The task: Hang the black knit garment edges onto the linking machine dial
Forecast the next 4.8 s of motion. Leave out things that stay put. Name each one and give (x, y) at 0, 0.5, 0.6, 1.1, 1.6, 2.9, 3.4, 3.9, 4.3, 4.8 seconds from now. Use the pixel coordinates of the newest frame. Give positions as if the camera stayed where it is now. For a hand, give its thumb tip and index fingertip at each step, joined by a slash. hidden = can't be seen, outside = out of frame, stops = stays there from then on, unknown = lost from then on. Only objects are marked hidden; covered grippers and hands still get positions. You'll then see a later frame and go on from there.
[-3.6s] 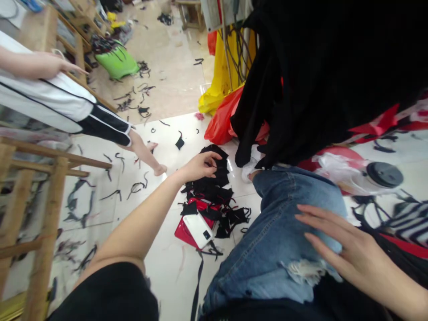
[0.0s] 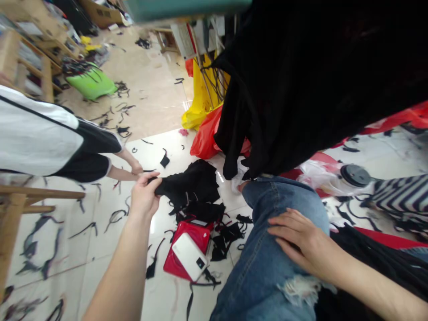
bundle of black knit pieces: (192, 187) outside hidden hidden hidden hidden hidden hidden hidden hidden

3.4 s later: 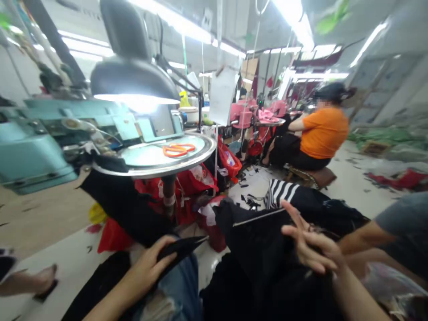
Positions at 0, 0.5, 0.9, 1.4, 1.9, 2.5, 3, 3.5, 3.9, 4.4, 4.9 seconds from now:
bundle of black knit pieces: (267, 250) (259, 276) (274, 279) (260, 291) (277, 267) (260, 281) (254, 281) (250, 266) (227, 282) (226, 287) (252, 252)
right hand: (301, 236)/(283, 208) (278, 235)/(255, 218) (311, 204)/(306, 189) (279, 289)/(255, 266) (313, 247)/(306, 250) (268, 231)/(257, 221) (272, 239)/(255, 236) (260, 230)/(248, 210) (249, 263)/(236, 267) (234, 249)/(222, 274) (266, 213)/(265, 226)

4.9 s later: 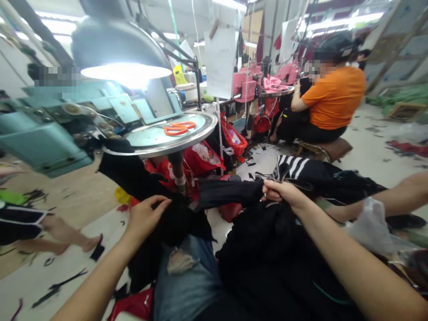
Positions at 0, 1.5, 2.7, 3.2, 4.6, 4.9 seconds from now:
bundle of black knit pieces: (257, 218) (254, 228) (270, 230) (280, 219) (254, 230) (228, 250)
left hand: (167, 206)/(164, 208) (210, 258)/(209, 266) (190, 247)/(193, 241) (209, 240)/(210, 237) (193, 253)/(193, 249) (204, 211)/(203, 196)
right hand: (271, 185)/(271, 196) (251, 196)/(244, 195) (278, 187)/(272, 169) (273, 206)/(264, 188) (253, 206)/(245, 190) (236, 241)/(228, 239)

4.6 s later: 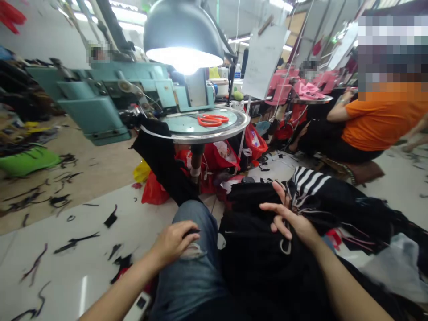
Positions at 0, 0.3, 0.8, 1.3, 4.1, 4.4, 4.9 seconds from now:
orange-handled scissors: (212, 120) (212, 120) (212, 120) (212, 120) (253, 169) (230, 218) (207, 219)
bundle of black knit pieces: (271, 227) (243, 240) (267, 229) (241, 252) hidden (165, 264) (162, 262)
left hand: (205, 233)/(204, 230) (225, 198)/(225, 183) (178, 235)/(176, 232) (238, 276)/(233, 286) unknown
right hand: (275, 204)/(267, 187) (253, 233)/(245, 230) (281, 213)/(274, 210) (244, 224)/(231, 225) (260, 174)/(250, 169) (220, 239)/(226, 226) (199, 233)/(206, 222)

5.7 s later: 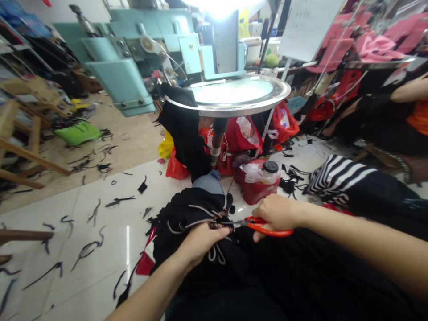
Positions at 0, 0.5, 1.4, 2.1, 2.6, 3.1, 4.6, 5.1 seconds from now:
orange-handled scissors: (257, 226) (256, 219) (258, 228) (216, 197) (264, 234) (261, 234) (217, 207) (213, 213)
bundle of black knit pieces: (195, 225) (197, 226) (196, 227) (193, 234) (196, 231) (197, 237) (191, 242) (196, 235)
left hand: (233, 230)/(233, 225) (231, 230)/(234, 225) (229, 234)/(232, 226) (228, 245)/(233, 237) (231, 237)/(220, 218) (223, 238)/(225, 225) (231, 243)/(227, 224) (238, 247)/(235, 229)
right hand: (251, 240)/(263, 225) (250, 235)/(254, 216) (255, 239)/(265, 222) (213, 205)/(216, 200) (261, 250)/(269, 230) (258, 250)/(270, 234) (206, 234)/(214, 211) (215, 216)/(211, 206)

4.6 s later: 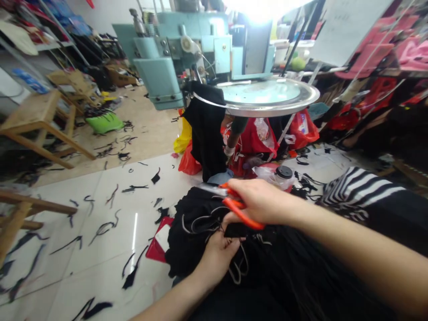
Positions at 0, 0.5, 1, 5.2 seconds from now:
orange-handled scissors: (234, 202) (226, 208) (279, 255) (269, 88)
bundle of black knit pieces: (204, 232) (209, 227) (215, 226) hidden
left hand: (243, 239)/(239, 221) (249, 244)/(246, 226) (244, 243)/(229, 221) (236, 81)/(235, 79)
right hand: (222, 225)/(230, 205) (227, 211)/(225, 201) (281, 271)/(280, 248) (271, 88)/(269, 89)

